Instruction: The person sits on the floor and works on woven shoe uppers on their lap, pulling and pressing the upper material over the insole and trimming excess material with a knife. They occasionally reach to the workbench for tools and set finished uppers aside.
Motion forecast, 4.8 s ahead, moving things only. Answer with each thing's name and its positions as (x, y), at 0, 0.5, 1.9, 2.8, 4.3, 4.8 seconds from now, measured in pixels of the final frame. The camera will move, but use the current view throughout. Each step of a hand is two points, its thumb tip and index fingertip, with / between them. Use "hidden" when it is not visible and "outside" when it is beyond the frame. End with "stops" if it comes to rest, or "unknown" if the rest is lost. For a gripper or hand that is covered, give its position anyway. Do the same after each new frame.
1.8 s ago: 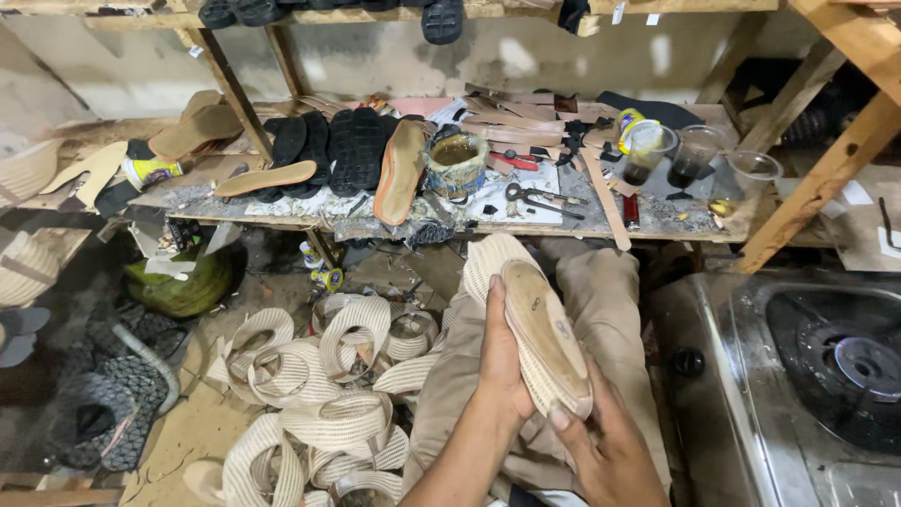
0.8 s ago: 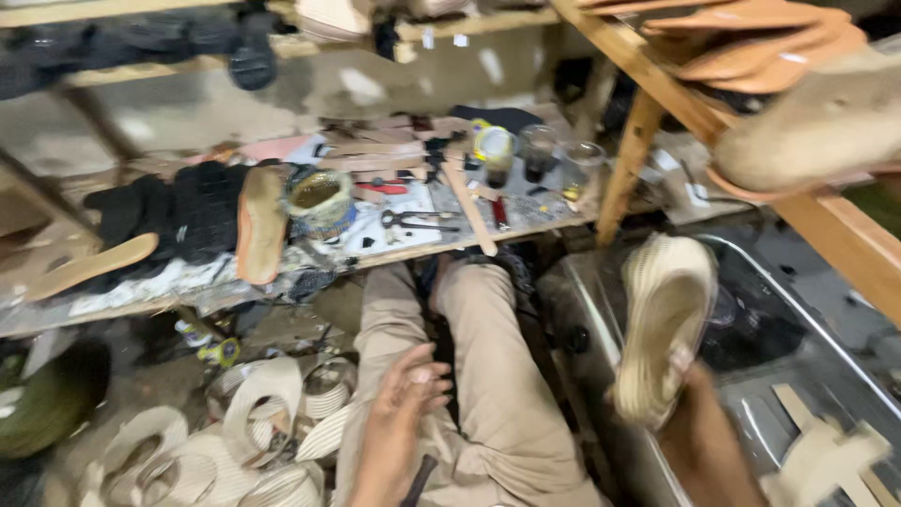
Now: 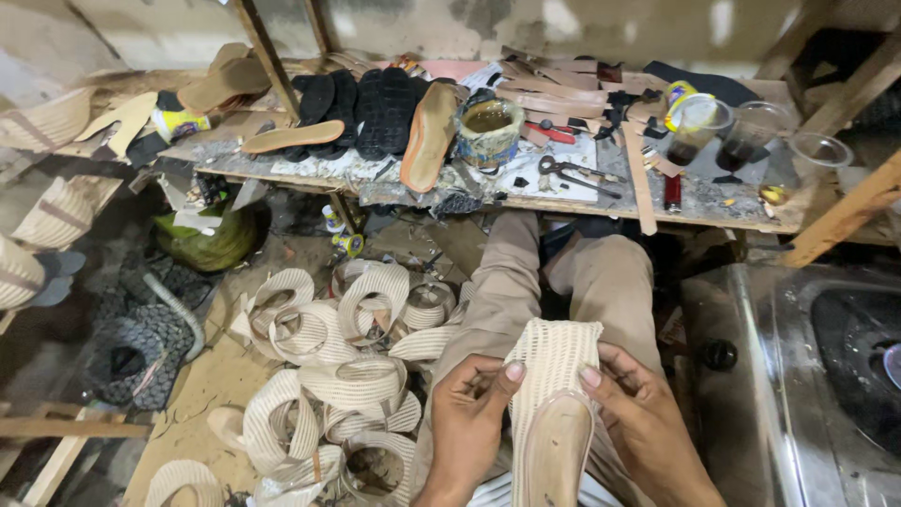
cream woven shoe upper on a last: (553, 415) (549, 413) (577, 313) (564, 305) (568, 300) (559, 302)
cobbler's hammer with black grip: hidden hidden (717, 324) (640, 326) (556, 400) (556, 400)
left hand: (518, 369)/(518, 373) (511, 367)/(512, 371) (600, 345)/(568, 279) (565, 332)/(559, 283) (560, 336)/(563, 271) (549, 339)/(539, 279)
right hand: (589, 375)/(578, 348) (588, 380)/(576, 353) (649, 344)/(643, 333) (616, 359)/(617, 350) (602, 332)/(589, 318) (620, 313)/(618, 273)

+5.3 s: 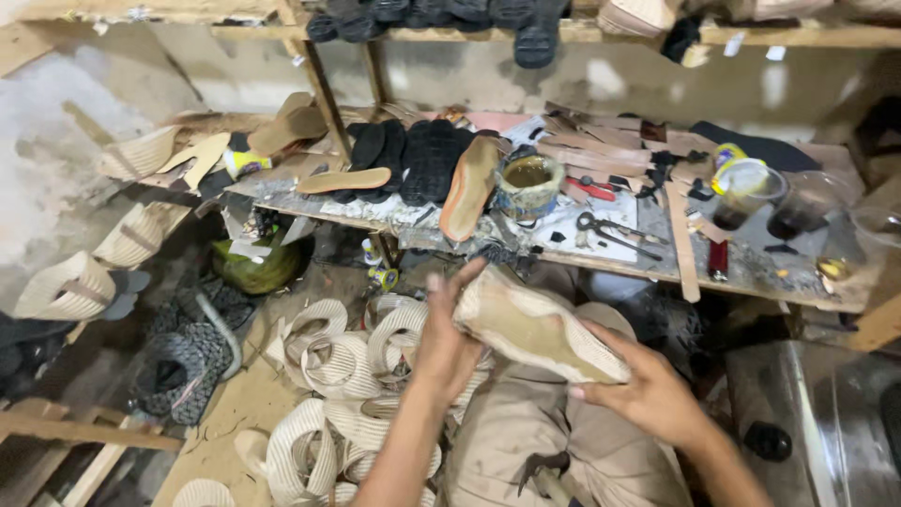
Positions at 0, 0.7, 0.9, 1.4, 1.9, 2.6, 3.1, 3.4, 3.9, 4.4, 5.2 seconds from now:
cream woven shoe upper on a last: (538, 327) (548, 339) (531, 352) (523, 347) (538, 344) (542, 343) (536, 346) (546, 344) (532, 349) stops
dark metal pincers: (614, 234) (614, 234) (614, 234) (616, 224) (645, 305) (542, 383) (530, 384) (551, 381) (536, 370) (536, 361) (545, 388)
left hand: (456, 295)/(484, 277) (534, 384)/(530, 337) (514, 371)/(509, 329) (509, 385)/(493, 345) (526, 391)/(512, 345) (527, 398)/(524, 351) (519, 363)/(520, 335) (529, 374)/(519, 335) (523, 352)/(522, 323) (520, 356)/(515, 319) (518, 320)/(519, 321)
right hand: (578, 391)/(580, 323) (569, 361)/(548, 343) (576, 310)/(553, 293) (615, 223)/(630, 212) (627, 307)/(614, 303) (581, 417)/(573, 385) (565, 414)/(559, 397) (581, 414)/(569, 393) (574, 397)/(558, 377) (576, 390)/(561, 365) (579, 406)/(566, 392)

